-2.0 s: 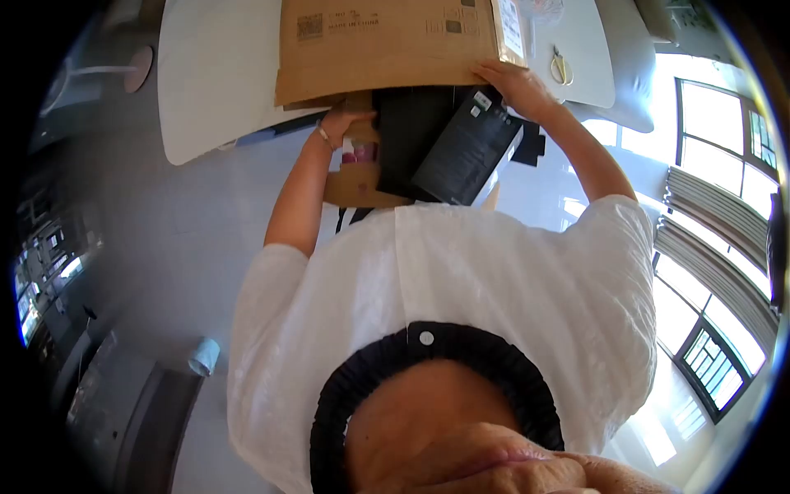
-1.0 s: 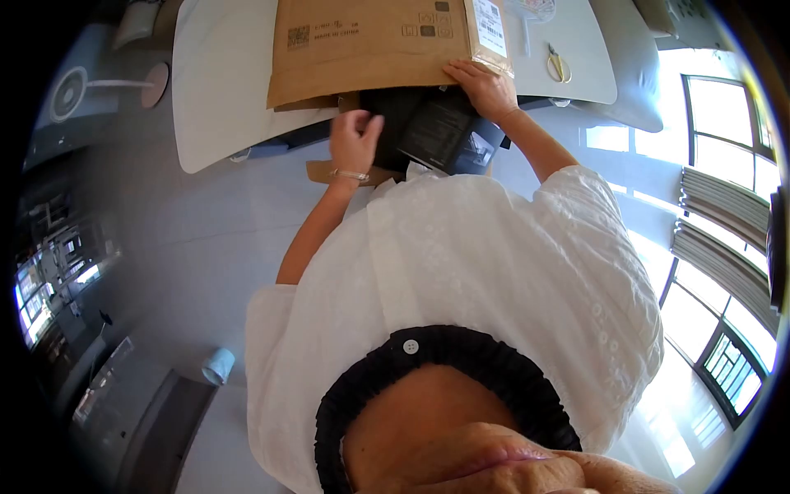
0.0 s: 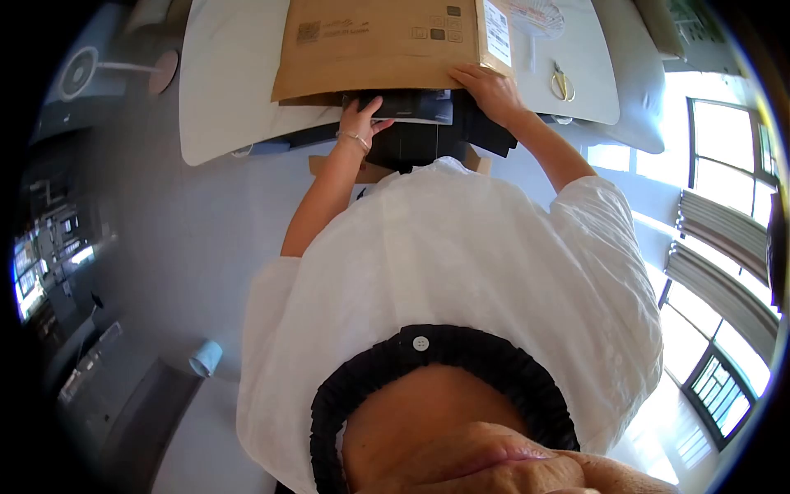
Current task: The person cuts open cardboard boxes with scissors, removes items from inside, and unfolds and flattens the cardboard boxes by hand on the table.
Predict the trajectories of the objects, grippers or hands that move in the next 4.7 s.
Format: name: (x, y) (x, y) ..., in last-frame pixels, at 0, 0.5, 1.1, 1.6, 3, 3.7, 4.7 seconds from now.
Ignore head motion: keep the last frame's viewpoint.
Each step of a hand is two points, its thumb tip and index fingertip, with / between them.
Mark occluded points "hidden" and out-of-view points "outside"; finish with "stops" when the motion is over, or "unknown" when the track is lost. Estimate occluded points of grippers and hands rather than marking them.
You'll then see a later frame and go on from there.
large flattened brown cardboard box: (395, 19) (398, 15) (415, 18) (417, 20) (409, 14) (408, 8) (405, 0)
flattened black printed product box: (401, 106) (415, 119) (415, 119) (415, 119) hidden hidden hidden
stack of flattened black and brown cartons: (417, 146) (416, 153) (387, 173) (394, 154) (359, 100) (381, 81) hidden
left hand: (373, 99)/(368, 96) (399, 192)/(397, 209) (422, 118)/(411, 117) (428, 113)/(413, 110) (354, 105)/(337, 104) (413, 75)/(402, 70) (357, 105)/(361, 112)
right hand: (471, 83)/(453, 69) (476, 92)/(457, 78) (478, 105)/(465, 97) (463, 101)/(448, 88) (431, 91)/(416, 68) (422, 76)/(417, 56) (465, 34)/(460, 11)

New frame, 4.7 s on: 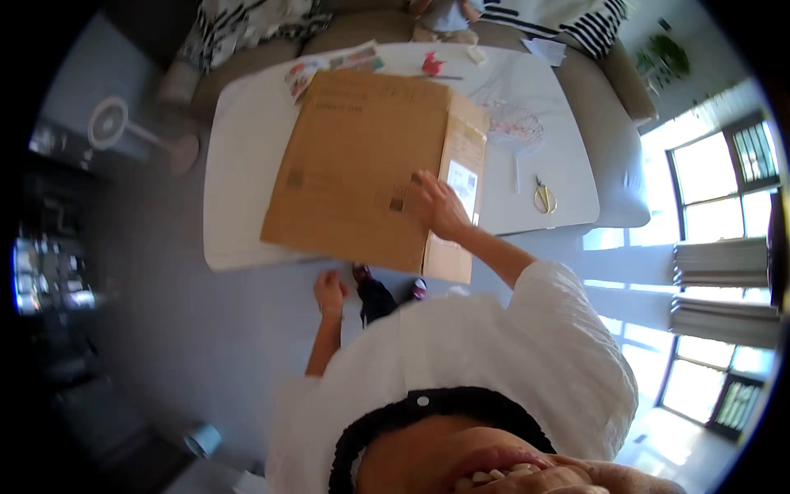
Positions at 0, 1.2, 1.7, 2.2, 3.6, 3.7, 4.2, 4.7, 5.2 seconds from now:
large flattened brown cardboard box: (377, 161) (385, 163) (385, 163) (385, 163) (385, 173) (388, 166) (382, 178) (386, 181) (351, 196)
gold-handled scissors: (543, 195) (543, 195) (543, 195) (542, 202) (474, 251) (476, 244) (467, 256) (472, 254) (461, 252)
left hand: (336, 270)/(340, 275) (377, 197)/(385, 173) (415, 163)/(413, 148) (416, 184)/(419, 160) (406, 192)/(412, 167) (408, 187)/(414, 161) (291, 180)/(278, 169) (289, 188)/(290, 179) (254, 227)/(252, 216)
right hand: (418, 209)/(413, 186) (401, 181)/(398, 160) (418, 161)/(419, 145) (550, 209)/(554, 200) (450, 237)/(452, 239) (453, 234)/(454, 235) (447, 244)/(448, 242) (448, 245)/(447, 239) (429, 248)/(432, 239)

